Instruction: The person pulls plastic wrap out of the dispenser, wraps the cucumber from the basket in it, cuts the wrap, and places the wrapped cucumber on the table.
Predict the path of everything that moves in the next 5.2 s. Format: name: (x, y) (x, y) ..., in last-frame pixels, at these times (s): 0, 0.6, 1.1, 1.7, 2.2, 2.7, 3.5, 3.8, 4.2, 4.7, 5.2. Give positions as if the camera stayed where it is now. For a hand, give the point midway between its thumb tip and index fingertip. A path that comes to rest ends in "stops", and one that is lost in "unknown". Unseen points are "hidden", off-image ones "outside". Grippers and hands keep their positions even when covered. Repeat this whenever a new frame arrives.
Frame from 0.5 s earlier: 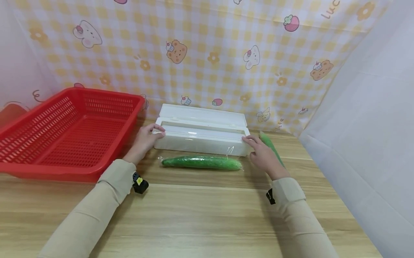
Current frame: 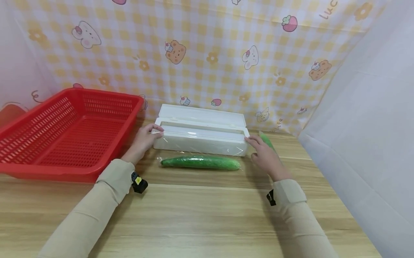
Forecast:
green cucumber: (201, 163) (201, 163) (203, 163) (203, 179) (201, 187) (199, 186) (199, 183) (198, 182) (198, 179) (199, 178) (198, 174)
clear plastic wrap sheet: (201, 152) (201, 154) (202, 156) (202, 166) (199, 179) (199, 177) (199, 178) (198, 179) (198, 178) (199, 177) (198, 174)
left hand: (158, 132) (184, 148) (192, 163) (186, 180) (181, 187) (176, 190) (176, 182) (175, 179) (173, 175) (175, 175) (176, 172)
right hand: (248, 145) (230, 159) (219, 164) (218, 182) (217, 189) (218, 184) (219, 186) (220, 183) (222, 179) stops

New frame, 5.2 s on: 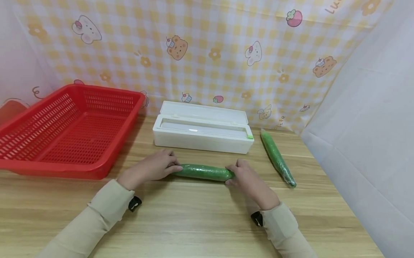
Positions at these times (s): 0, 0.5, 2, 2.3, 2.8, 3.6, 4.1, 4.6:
green cucumber: (200, 171) (200, 171) (219, 169) (215, 178) (214, 173) (210, 168) (215, 169) (219, 164)
left hand: (177, 170) (177, 169) (213, 182) (210, 193) (222, 174) (221, 167) (213, 174) (201, 171)
right hand: (224, 177) (225, 177) (268, 137) (277, 143) (273, 142) (257, 143) (284, 143) (302, 140)

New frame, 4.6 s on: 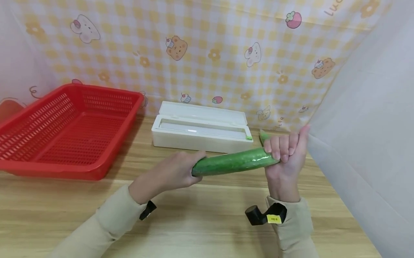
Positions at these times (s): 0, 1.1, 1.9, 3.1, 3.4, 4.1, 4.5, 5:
green cucumber: (219, 165) (219, 160) (225, 167) (207, 150) (198, 151) (190, 166) (198, 156) (201, 155)
left hand: (200, 172) (201, 169) (208, 186) (178, 158) (176, 151) (192, 169) (183, 157) (175, 146)
right hand: (301, 141) (295, 138) (310, 141) (242, 141) (231, 154) (218, 172) (235, 161) (240, 168)

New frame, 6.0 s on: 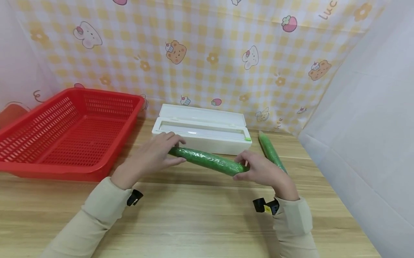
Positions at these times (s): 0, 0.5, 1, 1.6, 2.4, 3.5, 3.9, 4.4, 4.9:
green cucumber: (204, 160) (247, 143) (292, 148) (289, 158) stops
left hand: (182, 153) (177, 142) (175, 145) (173, 144) (163, 139) (160, 126) (159, 121) (157, 118) (158, 118)
right hand: (234, 172) (264, 160) (301, 163) (295, 175) (300, 162) (245, 137) (247, 133) (246, 131) (245, 130)

